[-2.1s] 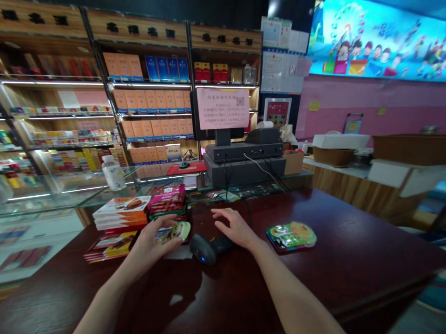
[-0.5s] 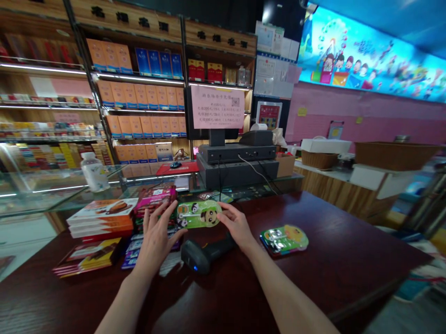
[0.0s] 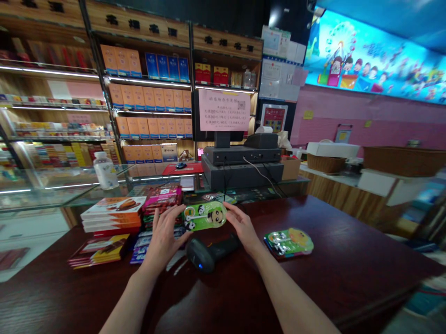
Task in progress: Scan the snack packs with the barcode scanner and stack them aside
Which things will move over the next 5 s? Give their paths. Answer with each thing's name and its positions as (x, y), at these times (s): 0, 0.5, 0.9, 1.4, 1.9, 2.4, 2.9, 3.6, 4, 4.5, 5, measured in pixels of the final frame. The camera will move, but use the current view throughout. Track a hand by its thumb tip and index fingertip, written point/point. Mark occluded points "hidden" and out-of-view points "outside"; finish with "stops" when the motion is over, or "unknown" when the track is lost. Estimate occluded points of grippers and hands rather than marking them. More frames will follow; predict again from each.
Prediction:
green panda snack pack: (205, 216) (201, 214) (207, 217) (209, 214) (206, 215) (203, 218) (200, 217) (191, 214) (187, 213) stops
black barcode scanner: (208, 254) (208, 254) (208, 254) (208, 254) (208, 254) (208, 254) (208, 254) (208, 254) (209, 254) (215, 235) (214, 230)
left hand: (187, 228)/(184, 208) (186, 223)/(183, 214) (186, 223)/(188, 219) (190, 225)/(187, 207) (192, 229)/(188, 205) (191, 234)/(188, 208) (188, 232)/(183, 207) (182, 228)/(176, 207) (176, 225)/(171, 206) stops
right hand: (226, 214)/(223, 203) (221, 219)/(220, 207) (226, 212)/(226, 213) (226, 210)/(227, 212) (224, 212)/(224, 215) (222, 215)/(223, 217) (220, 217)/(219, 214) (235, 252)/(217, 226) (227, 259)/(209, 240) (226, 243)/(216, 219) (225, 239)/(212, 212)

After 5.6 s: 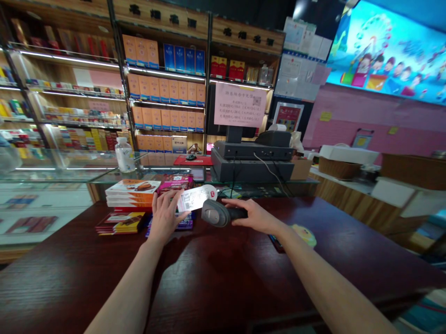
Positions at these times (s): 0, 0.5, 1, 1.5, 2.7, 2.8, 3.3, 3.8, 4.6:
green panda snack pack: (196, 199) (198, 198) (201, 199) (205, 201) (217, 209) (217, 209) (225, 203) (241, 205) (293, 226)
black barcode scanner: (222, 214) (213, 242) (206, 247) stops
left hand: (186, 209)/(183, 190) (188, 208)/(184, 190) (191, 209)/(186, 190) (194, 211)/(191, 192) (198, 206)/(197, 199) (198, 206)/(197, 206) (207, 205)/(208, 204) (223, 213)/(225, 205) (278, 235)/(279, 226)
right hand: (233, 224)/(222, 200) (222, 252)/(212, 226) (215, 256)/(206, 232) (225, 230)/(219, 219) (237, 209)/(232, 204) (237, 210)/(233, 205) (244, 207)/(241, 201) (258, 206)/(257, 194) (314, 226)/(307, 211)

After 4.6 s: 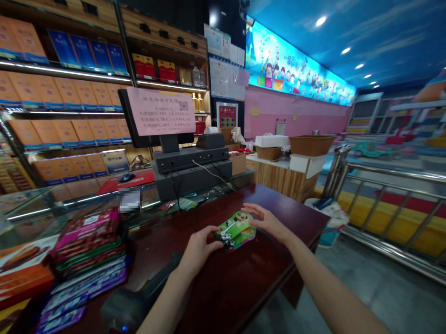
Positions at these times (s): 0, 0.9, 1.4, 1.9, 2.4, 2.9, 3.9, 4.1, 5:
left hand: (221, 245)/(222, 233) (224, 244)/(225, 229) (228, 251)/(225, 226) (228, 251)/(222, 222) (214, 243)/(213, 220) (174, 243)/(177, 224) (91, 273)/(99, 263) (85, 278)/(93, 268) (60, 269)/(68, 257)
right hand: (248, 222)/(243, 207) (252, 231)/(248, 210) (252, 232)/(248, 210) (255, 221)/(249, 209) (251, 213)/(245, 206) (221, 212)/(216, 204) (150, 240)/(144, 233) (150, 244)/(143, 236) (151, 243)/(143, 239)

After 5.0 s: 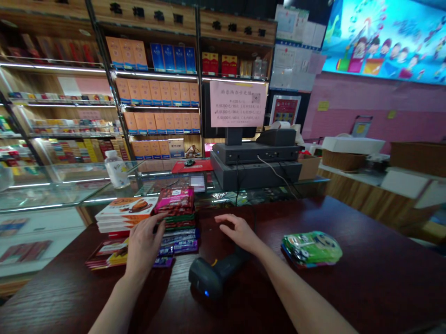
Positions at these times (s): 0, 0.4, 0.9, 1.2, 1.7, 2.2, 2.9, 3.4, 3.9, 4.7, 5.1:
pink and maroon chocolate pack: (175, 197) (175, 197) (175, 196) (175, 196) (175, 196) (176, 195) (202, 193) (217, 204) (217, 211) (219, 216) (217, 216)
left hand: (165, 223)/(166, 216) (158, 199)/(158, 196) (158, 198)/(160, 194) (157, 200)/(160, 197) (159, 199)/(162, 195) (158, 198)/(163, 192) (187, 205)/(187, 188) (200, 223)/(198, 198) (198, 228)/(199, 206) (201, 231)/(205, 220) (202, 225)/(201, 213)
right hand: (222, 227)/(215, 221) (204, 209)/(199, 200) (191, 204)/(187, 192) (192, 204)/(188, 192) (192, 207)/(188, 193) (190, 210)/(187, 192) (221, 212)/(216, 191) (236, 220)/(232, 203) (235, 226)/(230, 208) (241, 219)/(235, 216) (238, 218)/(233, 217)

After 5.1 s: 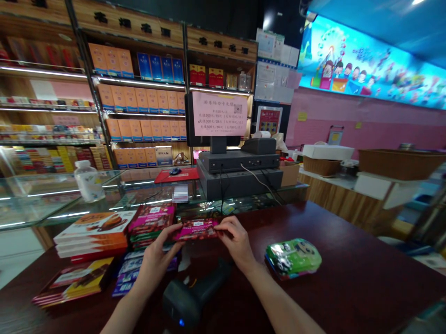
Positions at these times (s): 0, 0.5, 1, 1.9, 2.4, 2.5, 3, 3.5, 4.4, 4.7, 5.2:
black barcode scanner: (195, 295) (195, 295) (195, 295) (195, 295) (195, 295) (195, 295) (195, 295) (194, 292) (212, 237) (212, 241) (192, 284)
pink and maroon chocolate pack: (197, 229) (197, 227) (199, 229) (195, 235) (190, 233) (187, 231) (176, 228) (175, 227) stops
left hand: (180, 241)/(180, 227) (179, 235)/(175, 231) (184, 246)/(175, 212) (184, 248)/(186, 219) (178, 246)/(181, 219) (177, 244)/(178, 218) (169, 240)/(164, 216) (167, 240)/(162, 216) (162, 238)/(161, 214) stops
right hand: (219, 231)/(214, 230) (215, 227)/(216, 229) (216, 223)/(215, 224) (211, 228)/(209, 229) (209, 230)/(207, 218) (209, 233)/(207, 217) (213, 288)/(201, 261) (209, 301)/(193, 277) (219, 253)/(213, 224) (220, 255)/(211, 226) (205, 294)/(185, 265)

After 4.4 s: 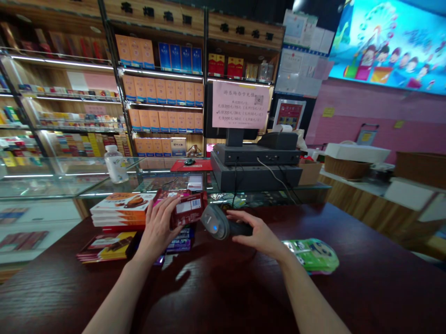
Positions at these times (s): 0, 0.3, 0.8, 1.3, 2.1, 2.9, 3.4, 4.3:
black barcode scanner: (225, 225) (225, 228) (205, 264) (203, 270) stops
pink and maroon chocolate pack: (187, 209) (188, 209) (189, 210) (192, 210) (210, 223) (212, 219) (227, 210) (273, 209)
left hand: (179, 220)/(180, 198) (179, 220)/(179, 198) (181, 220)/(179, 199) (183, 220)/(180, 198) (196, 231)/(201, 207) (193, 217)/(190, 212) (210, 210)/(206, 208) (259, 213)/(264, 204)
right hand: (232, 240)/(227, 213) (233, 242)/(226, 214) (218, 275)/(200, 246) (215, 274)/(203, 251) (224, 220)/(221, 220) (229, 216)/(226, 220) (242, 210)/(242, 216) (285, 204)/(281, 206)

